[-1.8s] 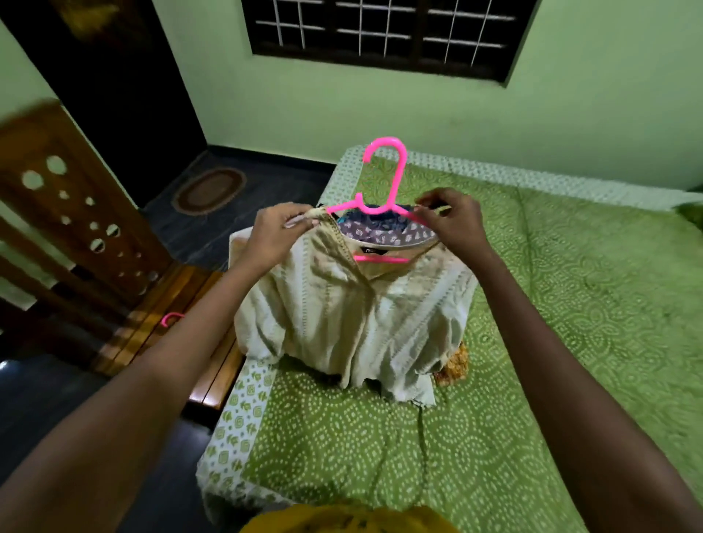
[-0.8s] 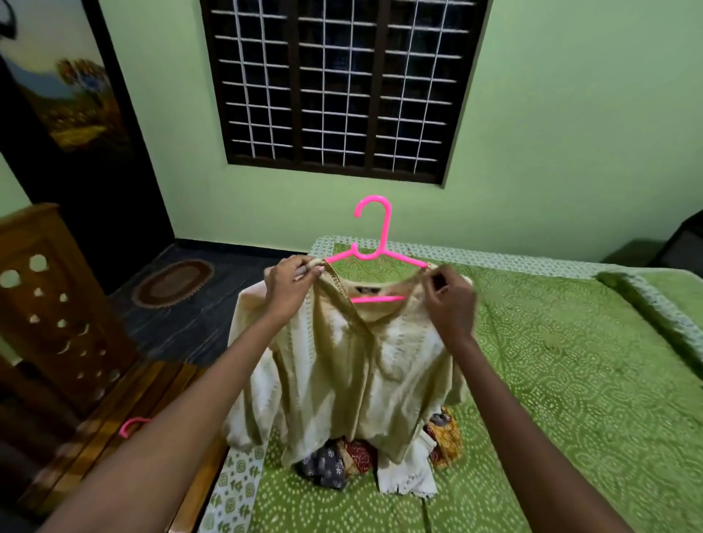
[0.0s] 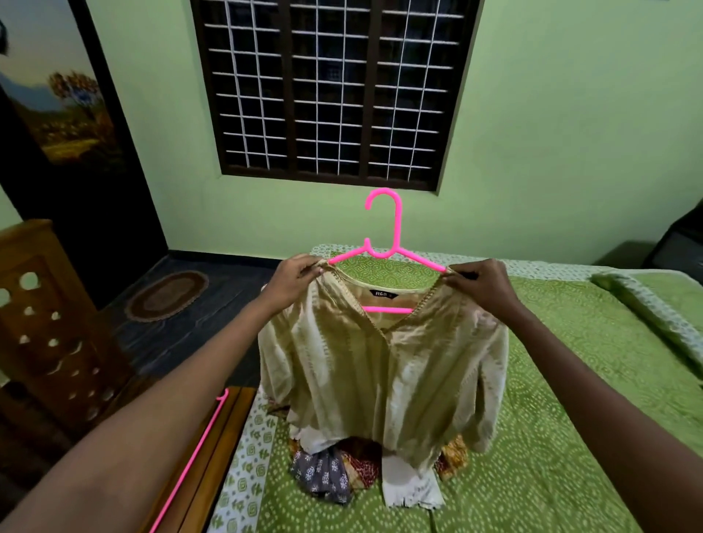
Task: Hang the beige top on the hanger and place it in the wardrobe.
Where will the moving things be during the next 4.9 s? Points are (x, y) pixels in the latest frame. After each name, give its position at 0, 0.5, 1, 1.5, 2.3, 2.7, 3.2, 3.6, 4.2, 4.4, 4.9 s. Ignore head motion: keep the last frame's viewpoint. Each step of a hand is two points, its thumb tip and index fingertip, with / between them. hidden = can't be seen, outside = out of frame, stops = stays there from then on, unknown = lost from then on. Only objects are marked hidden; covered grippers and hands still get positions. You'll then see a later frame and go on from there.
beige striped top: (382, 368) (375, 370) (400, 370) (514, 423) outside outside hidden hidden hidden hidden hidden
pink plastic hanger: (388, 255) (403, 265) (431, 266) (586, 316) outside hidden hidden hidden hidden hidden hidden
left hand: (319, 271)/(324, 261) (333, 273)/(332, 263) (340, 295)/(334, 276) (434, 376)/(419, 364) outside outside outside unknown
right hand: (445, 280)/(447, 271) (431, 278)/(430, 270) (447, 268)/(446, 268) (609, 328)/(610, 334) outside unknown

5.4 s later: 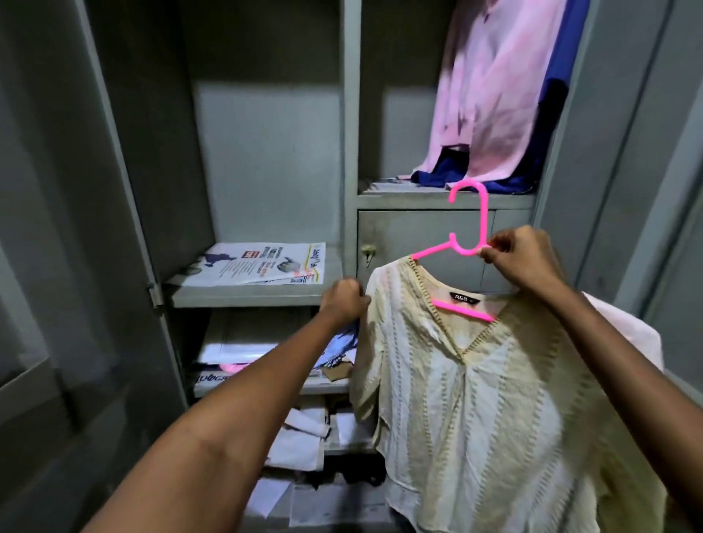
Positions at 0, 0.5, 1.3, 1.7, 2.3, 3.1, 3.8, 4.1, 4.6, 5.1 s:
beige striped top: (500, 412) (498, 260) (503, 109) (475, 79) (439, 87) (464, 89) (475, 92) (460, 81) (490, 81) (492, 73)
pink plastic hanger: (466, 252) (504, 75) outside outside outside outside outside stops
left hand: (366, 297)/(357, 299) (381, 138)/(370, 110) (399, 9)/outside (396, 16)/outside (385, 26)/outside (392, 21)/outside (417, 93)/(403, 80) (438, 164)/(431, 157) (457, 169)/(449, 143) (455, 179)/(446, 178)
right hand: (479, 248)/(484, 251) (503, 58)/(514, 64) outside outside outside outside (504, 8)/outside (513, 95)/(528, 50) (462, 164)/(470, 154) (468, 175)/(481, 171)

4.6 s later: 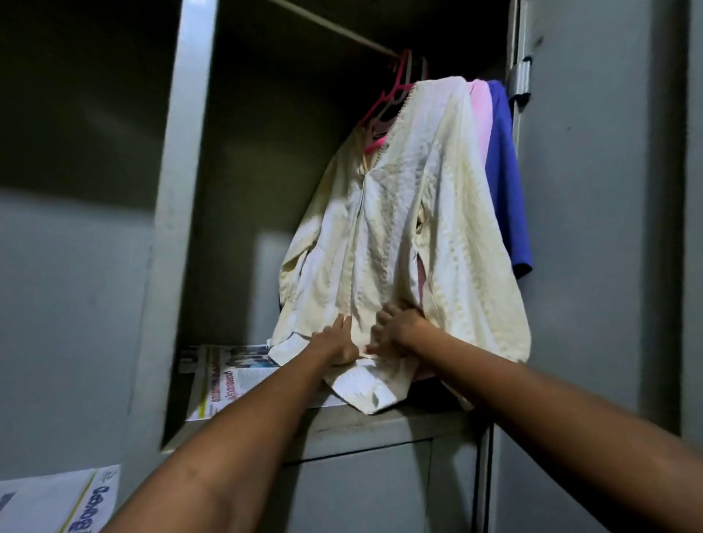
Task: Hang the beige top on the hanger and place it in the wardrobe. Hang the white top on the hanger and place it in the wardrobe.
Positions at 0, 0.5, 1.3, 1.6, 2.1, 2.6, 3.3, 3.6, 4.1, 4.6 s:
beige striped top: (401, 247) (405, 239) (378, 410) hidden hidden hidden hidden hidden hidden hidden
left hand: (360, 351)/(345, 312) (359, 371)/(344, 362) outside unknown
right hand: (368, 350)/(376, 332) (379, 369)/(393, 357) outside unknown

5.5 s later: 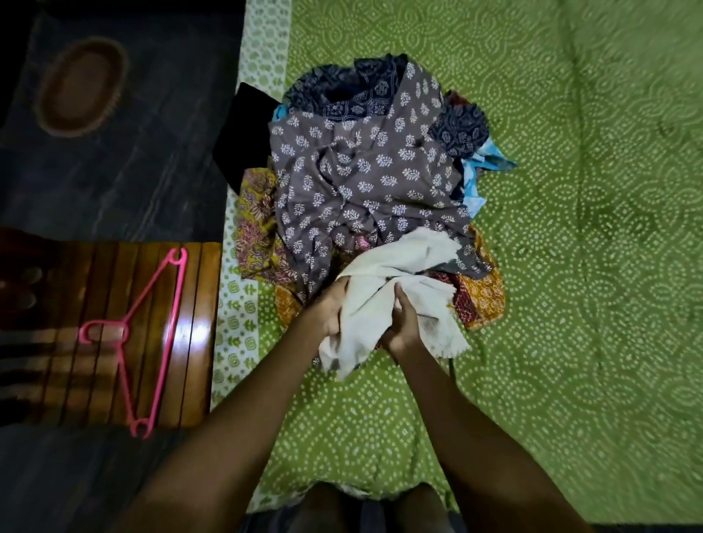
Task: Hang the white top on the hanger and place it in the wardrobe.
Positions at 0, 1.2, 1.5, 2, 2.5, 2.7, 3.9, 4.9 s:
white ribbed top: (384, 291) (292, 351) (321, 380) (351, 332) (331, 384) (339, 372) (315, 314) (361, 431)
left hand: (360, 273)/(381, 290) (121, 319)/(194, 295) (128, 322)/(184, 341) (272, 359)/(269, 311) (256, 369)/(325, 317) (264, 392)/(279, 274) (35, 370)/(14, 335) (228, 471)/(210, 496)
right hand: (393, 284)/(368, 284) (314, 361)/(316, 348) (346, 428)/(345, 361) (392, 299)/(367, 308) (317, 399)/(318, 323) (344, 362)/(299, 395) (449, 331)/(458, 272) (449, 422)/(475, 421)

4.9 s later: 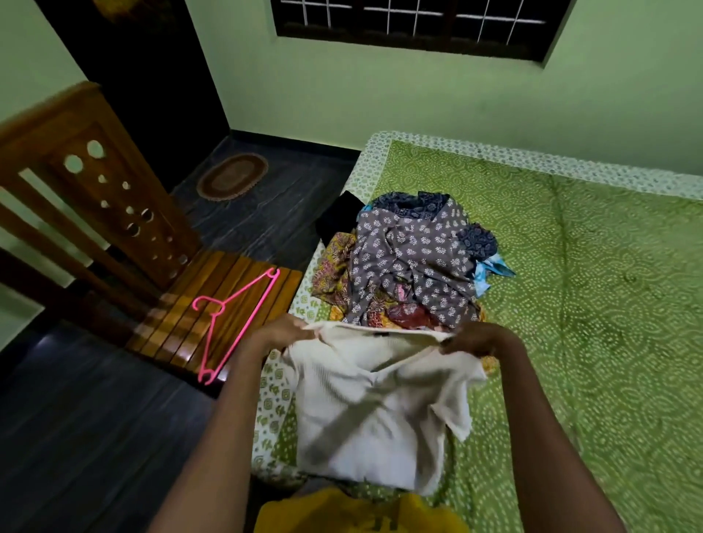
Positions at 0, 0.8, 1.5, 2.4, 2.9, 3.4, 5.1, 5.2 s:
white ribbed top: (373, 401) (370, 387) (370, 387) (370, 387) (370, 387) (370, 387) hidden hidden
pink plastic hanger: (223, 309) (223, 309) (223, 309) (225, 326) (277, 330) (422, 336) (369, 309) (368, 307)
left hand: (316, 337)/(306, 342) (310, 362)/(296, 347) (207, 343)/(202, 348) (207, 341)/(206, 344) (257, 332)/(256, 342) (345, 347)/(339, 332) (400, 317)/(401, 314) (399, 311)/(399, 311)
right hand: (439, 352)/(453, 351) (370, 357)/(379, 343) (244, 327)/(250, 320) (229, 313)/(229, 310) (278, 319)/(283, 328) (426, 329)/(424, 339) unknown

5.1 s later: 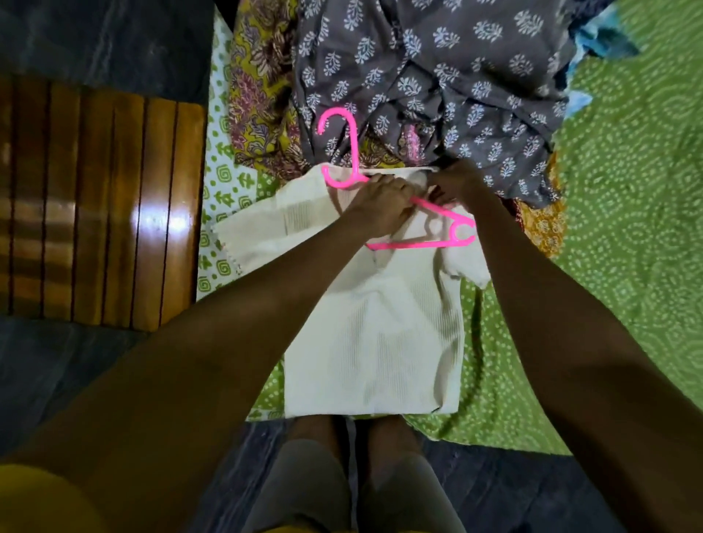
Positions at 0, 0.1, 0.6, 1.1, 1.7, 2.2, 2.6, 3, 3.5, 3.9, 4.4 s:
white ribbed top: hidden hidden (373, 302) (376, 303) (375, 288) (375, 300) (396, 335) (436, 408) (517, 504) outside outside
pink plastic hanger: (351, 182) (349, 178) (316, 183) (345, 188) (367, 162) (395, 174) (483, 202) hidden hidden hidden hidden
left hand: (413, 198)/(412, 184) (410, 187)/(408, 180) (382, 169)/(378, 164) (413, 187)/(406, 180) (297, 199)/(283, 181) (289, 191)/(285, 201) (276, 231)/(288, 208) unknown

